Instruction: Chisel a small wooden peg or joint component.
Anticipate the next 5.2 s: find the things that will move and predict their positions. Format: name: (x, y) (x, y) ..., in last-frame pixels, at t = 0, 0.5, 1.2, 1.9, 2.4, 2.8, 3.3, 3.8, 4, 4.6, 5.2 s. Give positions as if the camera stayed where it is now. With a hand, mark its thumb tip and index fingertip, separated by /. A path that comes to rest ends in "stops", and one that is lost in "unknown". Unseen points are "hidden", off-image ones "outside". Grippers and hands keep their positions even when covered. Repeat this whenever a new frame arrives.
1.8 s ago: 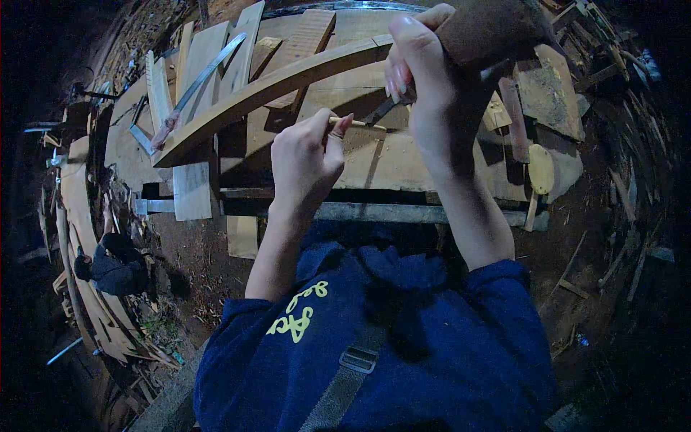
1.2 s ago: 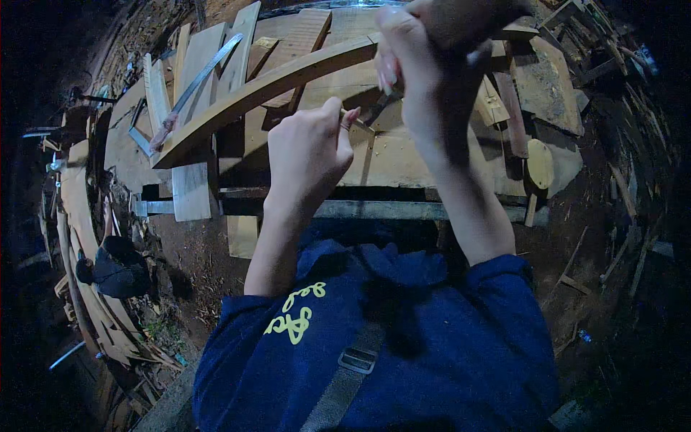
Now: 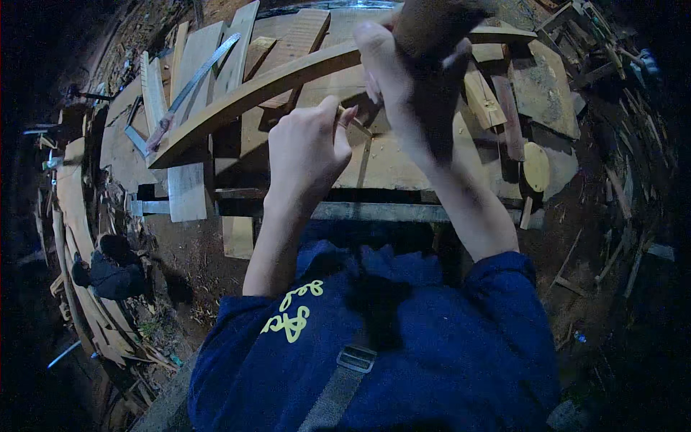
thin wooden peg: (353, 120) (351, 122) (352, 125) (346, 114) (350, 121) (346, 112) (351, 120) (347, 126) (345, 129) (340, 138) (348, 130)
chisel with dark wooden handle: (413, 54) (419, 57) (424, 51) (389, 67) (414, 53) (390, 73) (424, 51) (409, 73) (419, 70) (410, 69) (371, 80)
left hand: (350, 110)/(334, 120) (348, 117)/(332, 128) (348, 116)/(333, 126) (347, 114)/(329, 124) (344, 115)/(331, 122) (346, 113)/(331, 122) (352, 109)/(334, 122) (338, 122)/(325, 135) (335, 126)/(323, 140) (325, 136)/(309, 157) (343, 127)/(324, 145)
right hand: (339, 51)/(354, 65) (370, 29)/(377, 53) (336, 40)/(346, 41) (333, 45)/(352, 69) (335, 46)/(351, 67) (336, 48)/(351, 72) (348, 44)/(357, 65) (357, 52)/(366, 68) (363, 54)/(370, 67) (355, 48)/(361, 58) (325, 74)/(339, 69)

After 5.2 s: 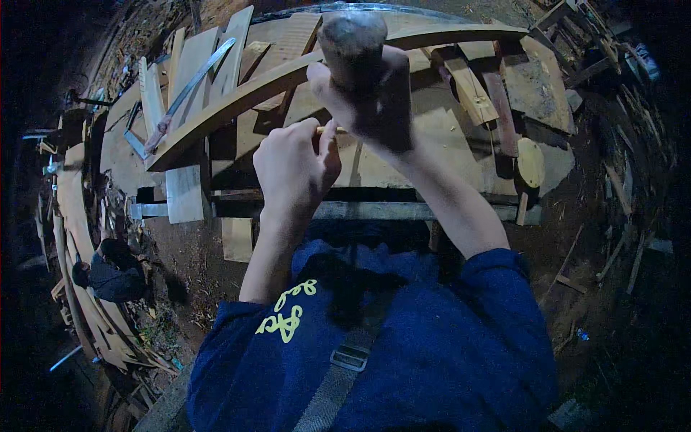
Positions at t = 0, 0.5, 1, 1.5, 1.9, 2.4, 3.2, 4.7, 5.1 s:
thin wooden peg: (337, 130) (342, 115) (347, 109) (347, 109) (347, 109) (345, 110) (303, 147) (297, 70) (270, 37)
chisel with dark wooden handle: (354, 78) (394, 55) (425, 47) (365, 68) (393, 41) (389, 51) (503, 120) (445, 106) (445, 106)
wooden hand plane: (469, 86) (469, 86) (469, 86) (469, 86) (469, 86) (469, 86) (469, 86) (469, 86) (457, 77)
left hand: (332, 126)/(314, 145) (332, 104)/(317, 121) (352, 108)/(337, 121) (356, 109)/(341, 119) (351, 104)/(340, 118) (349, 108)/(339, 118) (286, 123)/(304, 133) (286, 83)/(280, 78) (272, 48)/(269, 52)
right hand: (310, 74)/(323, 69) (344, 52)/(354, 62) (368, 44)/(379, 48) (333, 50)/(346, 64) (350, 14)/(358, 18) (338, 43)/(352, 65) (483, 92)/(481, 96) (443, 77)/(476, 54) (445, 74)/(472, 61)

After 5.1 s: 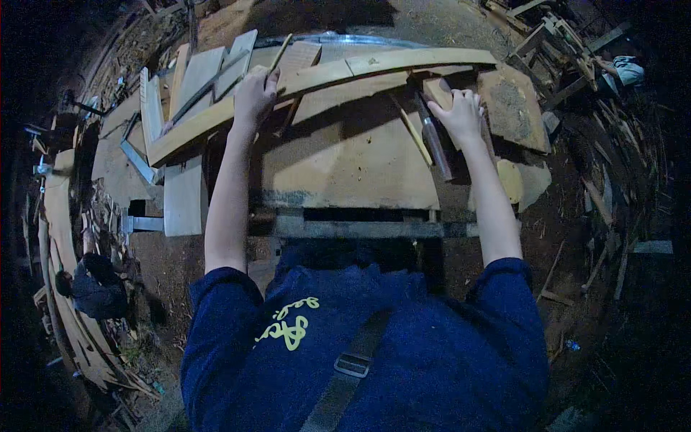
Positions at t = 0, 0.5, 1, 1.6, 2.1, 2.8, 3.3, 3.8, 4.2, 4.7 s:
thin wooden peg: (274, 63) (279, 68) (282, 107) (355, 178) (347, 193) (345, 188) (341, 192) (345, 187) (336, 190) (339, 188)
wooden hand plane: (446, 106) (447, 98) (445, 94) (449, 119) (337, 161) (341, 151) (331, 162) (341, 148) (331, 161) (338, 148)
left hand: (276, 73)/(272, 77) (280, 79)/(276, 85) (292, 126)/(292, 132) (353, 191)/(352, 187) (342, 208)/(338, 212) (339, 198)/(338, 206) (337, 197)/(335, 205) (339, 199)/(337, 203) (335, 197)/(333, 206) (334, 201)/(332, 207)
right hand: (431, 104)/(455, 92) (428, 111)/(460, 93) (444, 112)/(461, 98) (468, 149)/(482, 133) (373, 190)/(369, 159) (376, 188)/(377, 157) (371, 189)/(371, 157) (378, 182)/(381, 149) (362, 194)/(357, 164) (368, 187)/(367, 156)

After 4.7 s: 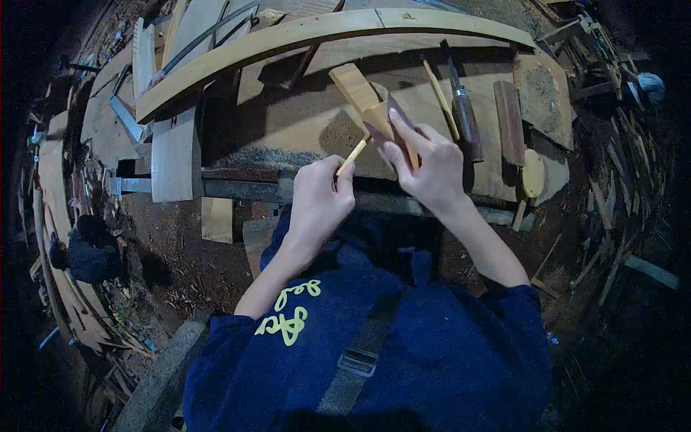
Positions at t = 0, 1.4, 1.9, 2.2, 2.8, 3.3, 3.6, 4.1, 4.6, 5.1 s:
thin wooden peg: (355, 153) (358, 154) (354, 154) (354, 158) (350, 154) (356, 152) (356, 151) (365, 123) (372, 123) (377, 123)
wooden hand plane: (376, 116) (381, 113) (364, 125) (356, 132) (357, 127) (371, 115) (374, 112) (484, 121) (514, 122) (519, 131)
left hand: (348, 169)/(345, 175) (347, 172)/(345, 174) (346, 172)/(342, 178) (344, 170)/(340, 176) (341, 167)/(338, 178) (346, 173)/(341, 178) (345, 172)/(339, 180) (330, 162)/(329, 174) (328, 168)/(327, 180) (340, 165)/(339, 165)
right hand: (389, 157)/(392, 121) (393, 149)/(399, 111) (380, 163)/(382, 126) (373, 164)/(370, 130) (381, 155)/(382, 120) (379, 153)/(382, 118) (379, 151)/(384, 116) (484, 127)/(500, 109) (511, 125)/(525, 113) (394, 167)/(378, 136)

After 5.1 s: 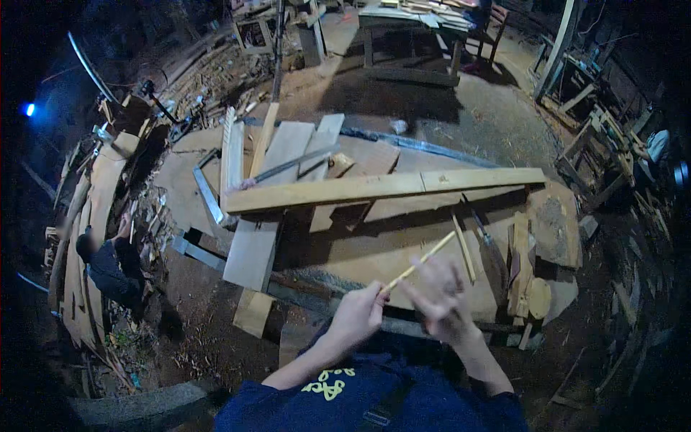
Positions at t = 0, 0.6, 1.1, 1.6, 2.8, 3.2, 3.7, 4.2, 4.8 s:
thin wooden peg: (412, 268) (401, 292) (396, 283) (408, 290) (405, 294) (405, 288) (394, 279) (401, 326) (402, 320)
left hand: (382, 295)/(381, 295) (388, 291)/(385, 298) (381, 275)/(380, 287) (387, 279)/(388, 286) (378, 294)/(391, 282) (385, 281)/(387, 280) (401, 279)/(405, 282) (396, 329)/(399, 342) (390, 333)/(400, 341)
right hand: (420, 300)/(412, 278) (413, 298)/(414, 291) (411, 295)/(411, 284) (420, 296)/(425, 289) (419, 300)/(422, 298) (428, 290)/(431, 290) (423, 293)/(424, 290) (516, 258)/(537, 257) (505, 269)/(537, 254)

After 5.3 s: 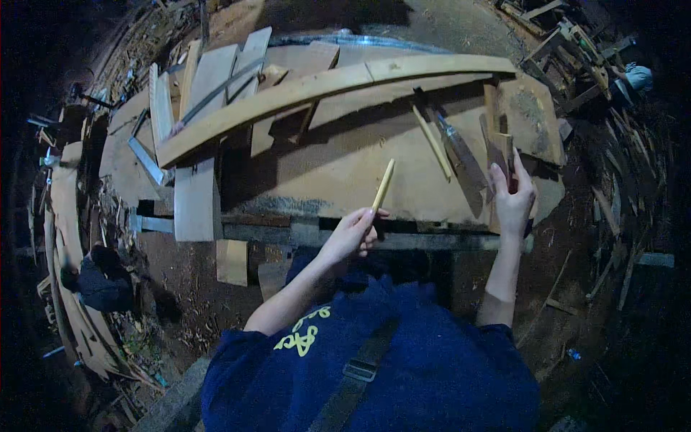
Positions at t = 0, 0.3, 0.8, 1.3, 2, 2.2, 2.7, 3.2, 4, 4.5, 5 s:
thin wooden peg: (381, 191) (376, 197) (371, 206) (363, 205) (365, 207) (367, 203) (364, 204) (360, 208) (363, 201) (355, 185) (354, 193)
wooden hand plane: (500, 149) (437, 157) (382, 160) (367, 176) (360, 174) (374, 158) (372, 167) (360, 181) (365, 162) (391, 134) (362, 151)
left hand: (374, 213)/(387, 218) (373, 221)/(382, 222) (365, 222)/(374, 227) (356, 215)/(366, 223) (357, 217)/(368, 230) (357, 218)/(365, 227) (356, 220)/(359, 225) (357, 220)/(358, 220) (358, 224)/(353, 221) (344, 206)/(339, 217) (343, 207)/(346, 225)
right hand: (494, 168)/(512, 152) (441, 189)/(460, 155) (398, 188)/(397, 153) (389, 199)/(387, 162) (386, 199)/(381, 163) (387, 192)/(385, 155) (391, 196)/(391, 161) (384, 208)/(381, 172) (383, 194)/(382, 158) (401, 161)/(404, 131) (377, 182)/(376, 148)

